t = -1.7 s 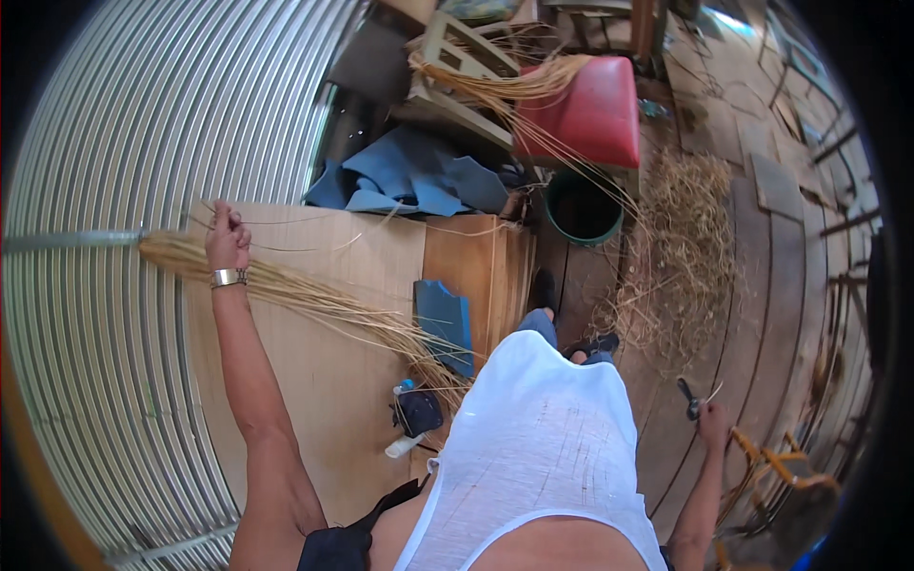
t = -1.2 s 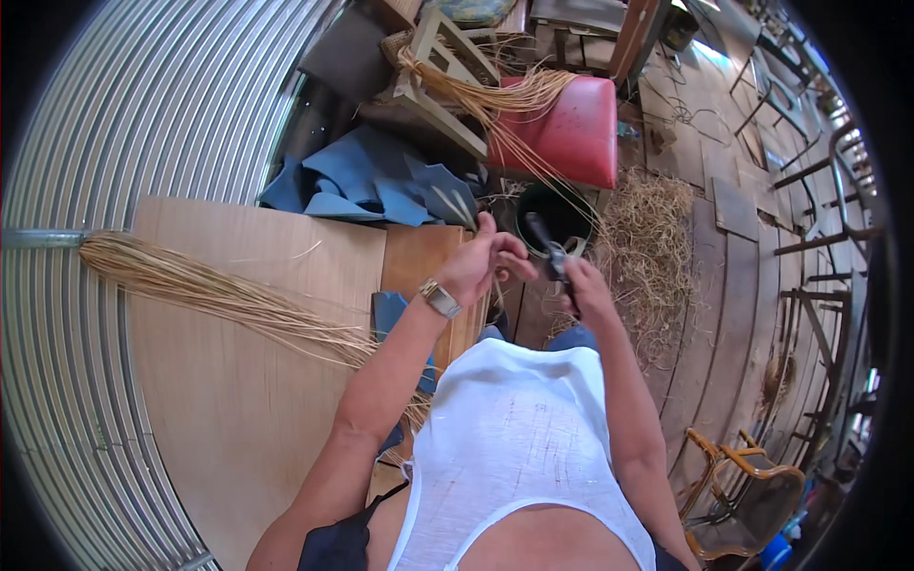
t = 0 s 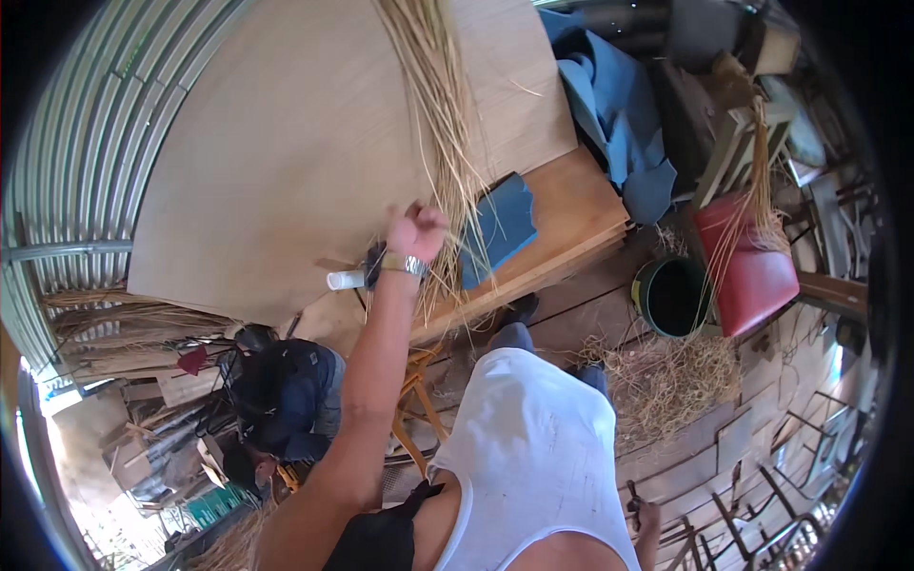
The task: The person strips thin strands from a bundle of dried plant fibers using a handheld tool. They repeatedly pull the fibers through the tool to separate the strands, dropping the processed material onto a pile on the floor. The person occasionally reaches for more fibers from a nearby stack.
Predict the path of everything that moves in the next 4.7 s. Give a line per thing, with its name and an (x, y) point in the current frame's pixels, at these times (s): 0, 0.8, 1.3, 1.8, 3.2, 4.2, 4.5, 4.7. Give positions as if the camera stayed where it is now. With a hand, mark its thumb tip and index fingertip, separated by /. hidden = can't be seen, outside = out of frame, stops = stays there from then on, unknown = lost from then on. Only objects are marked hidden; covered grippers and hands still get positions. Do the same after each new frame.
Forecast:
black metal spokeshave tool: (636, 505) (659, 489) (658, 455) (650, 496) (572, 477) (644, 460) (665, 448) (656, 438)
thin rattan strand: (454, 240) (371, 201) (218, 233) (424, 237) (644, 434) (654, 440) (684, 437) (676, 436)
left hand: (395, 201)/(419, 206) (349, 196)/(363, 202) (206, 245)/(204, 247) (413, 232)/(415, 231) (655, 423)/(654, 422) (636, 454)/(663, 439) (656, 445)/(674, 454) (660, 431)/(666, 435)
right hand: (641, 501)/(636, 509) (670, 482)/(664, 493) (665, 448)/(663, 460) (662, 490)/(655, 503) (573, 483)/(568, 488) (643, 470)/(634, 472) (669, 459)/(654, 456) (668, 459)/(650, 442)

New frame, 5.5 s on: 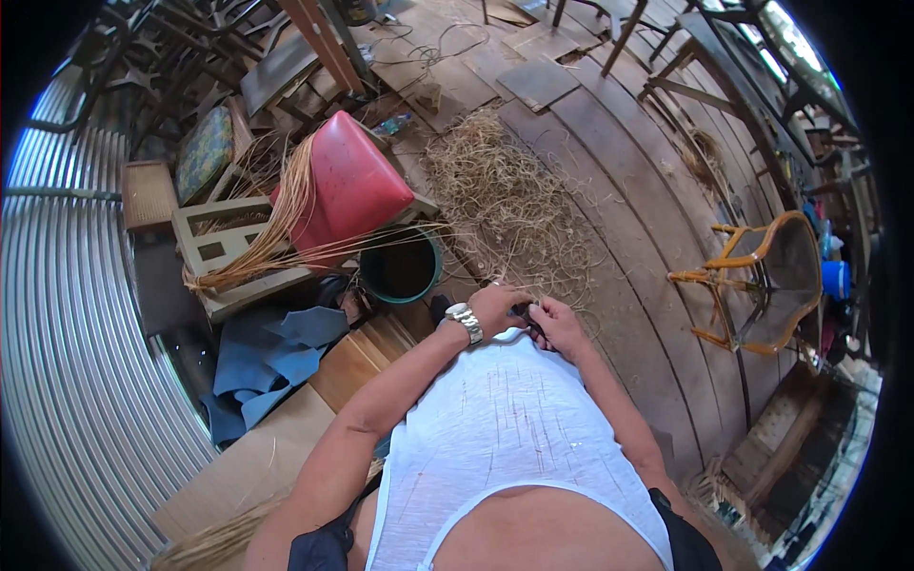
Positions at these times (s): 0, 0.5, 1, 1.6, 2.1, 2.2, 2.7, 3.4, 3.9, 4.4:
black metal spokeshave tool: (526, 314) (535, 327) (576, 369) (557, 386) (489, 284) (469, 234) (541, 292) (442, 197) (345, 241) (362, 207)
thin rattan strand: (507, 271) (501, 294) hidden hidden hidden hidden hidden hidden hidden hidden
small bunch of rattan strands: (364, 243) (364, 243) (364, 243) (352, 248) (353, 242) (350, 245) (350, 240) (342, 259) (328, 275) (343, 280)
left hand: (523, 324)/(528, 300) (530, 335)/(535, 324) (394, 271)/(394, 271) (353, 244)/(358, 243) (357, 239)/(371, 238) (360, 240)/(372, 244) (370, 229)/(377, 232) (375, 246)/(383, 247) (380, 266)/(391, 269) (391, 286)/(386, 302)
right hand: (532, 308)/(534, 319) (536, 322)/(536, 334) (584, 365)/(586, 377) (562, 383)/(565, 394) (497, 279)/(502, 291) (473, 229)/(476, 239) (544, 287)/(555, 296) (448, 197)/(456, 208) (348, 235)/(360, 245) (366, 203)/(378, 209)

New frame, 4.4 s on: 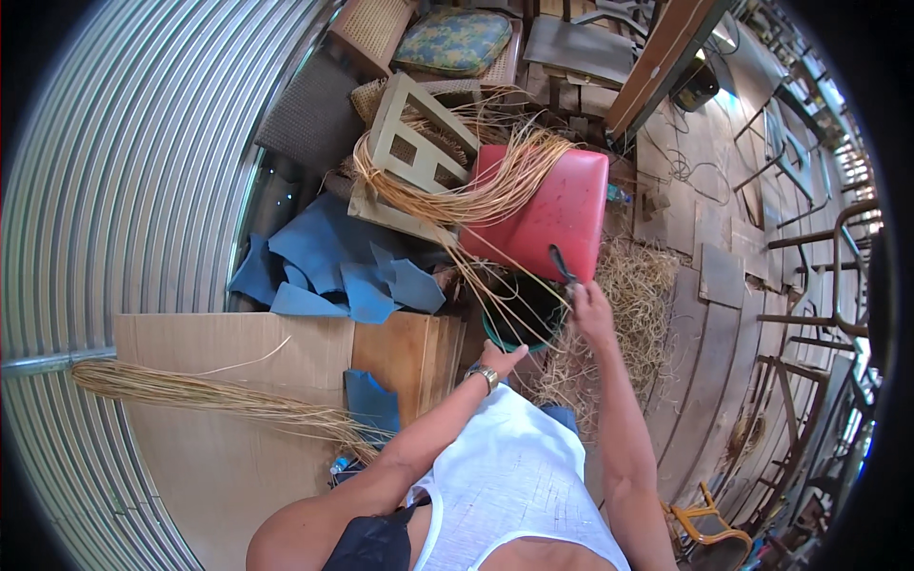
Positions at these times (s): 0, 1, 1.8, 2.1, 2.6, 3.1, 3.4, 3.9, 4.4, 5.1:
black metal spokeshave tool: (571, 283) (625, 464) (614, 438) (650, 432) (694, 500) (605, 488) (589, 478) (635, 451) (609, 465) (602, 506)
small bunch of rattan strands: (486, 297) (525, 334) stops
thin rattan strand: (521, 268) (598, 446) (639, 446) (624, 436) (622, 440) (602, 444) (613, 467) (619, 454) (609, 456) (614, 478)
left hand: (517, 346)/(497, 346) outside (611, 436)/(608, 424) (595, 438)/(586, 441) (516, 355)/(507, 356) (577, 431)/(572, 434) (648, 458)/(635, 466) (594, 463)/(585, 461) (604, 460)/(596, 459) (591, 473)/(613, 467)
right hand: (579, 286)/(579, 298) (627, 474)/(621, 474) (621, 436)/(613, 439) (663, 429)/(653, 431) (696, 498)/(694, 497) (610, 491)/(607, 497) (594, 487)/(586, 492) (641, 459)/(634, 461) (615, 472)/(610, 474) (609, 513)/(600, 514)

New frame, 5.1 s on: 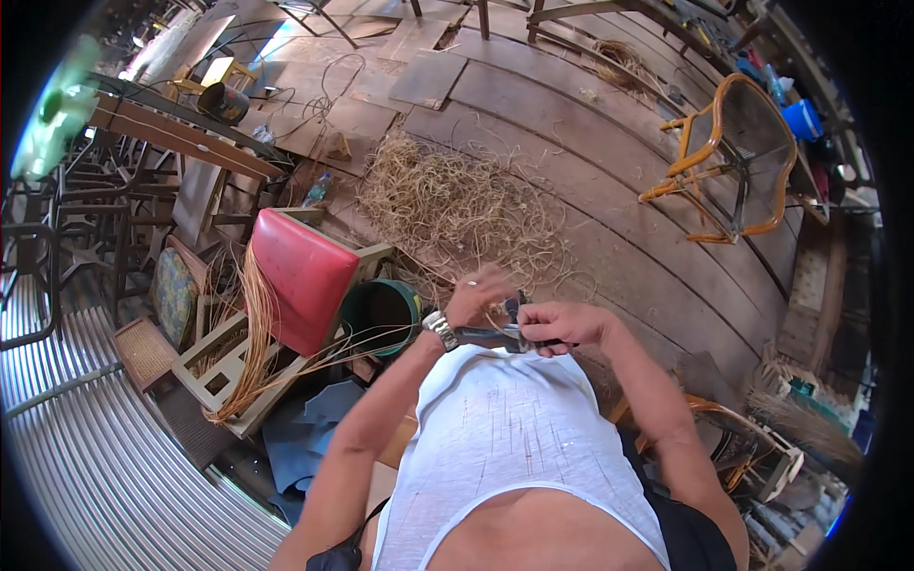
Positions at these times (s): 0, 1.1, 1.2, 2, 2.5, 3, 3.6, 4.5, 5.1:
black metal spokeshave tool: (513, 337) (492, 272) (534, 267) (475, 275) (636, 214) (649, 200) (562, 291) (485, 280) (464, 302)
thin rattan strand: (503, 303) (492, 298) (478, 312) (478, 300) (483, 304) (476, 291) (505, 278) (483, 295) (473, 304)
left hand: (502, 320)/(506, 292) (480, 316)/(479, 310) (426, 334)/(425, 336) (470, 312)/(465, 310) (334, 361)/(335, 364) (346, 378)/(339, 382) (467, 253)/(471, 253) (484, 302)/(489, 308) (469, 317)/(467, 319)
right hand: (526, 331)/(531, 338) (498, 276)/(502, 279) (542, 271)/(545, 274) (485, 277)/(489, 280) (642, 212)/(645, 217) (654, 203)/(657, 201) (568, 297)/(571, 296) (494, 279)/(499, 283) (475, 301)/(480, 310)

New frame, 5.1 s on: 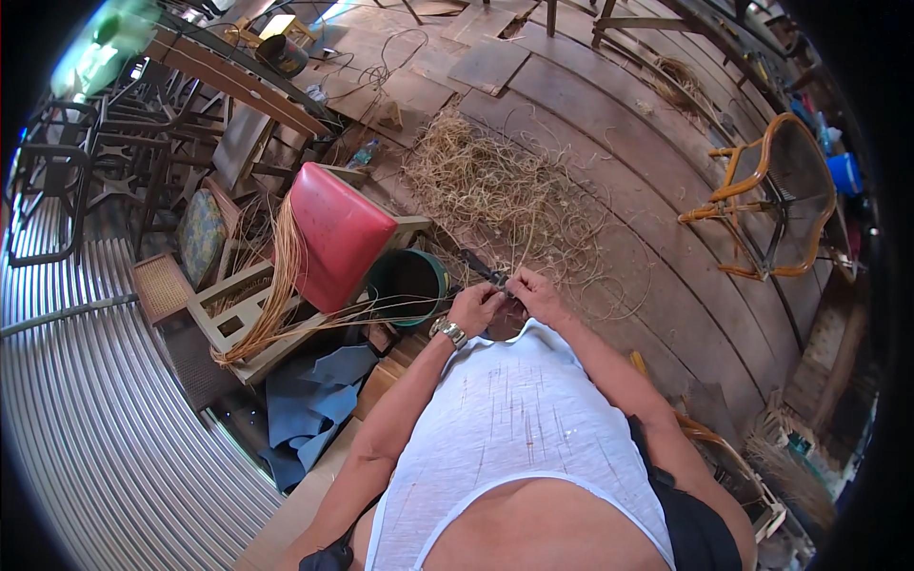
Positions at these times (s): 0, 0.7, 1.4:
black metal spokeshave tool: (498, 280) (476, 281) (522, 226)
thin rattan strand: (507, 284) (474, 292) (508, 254)
left hand: (501, 296)/(498, 298) (469, 305)/(465, 316) (488, 264)/(496, 264)
right hand: (509, 281)/(512, 291) (481, 273)/(489, 285) (529, 224)/(536, 237)

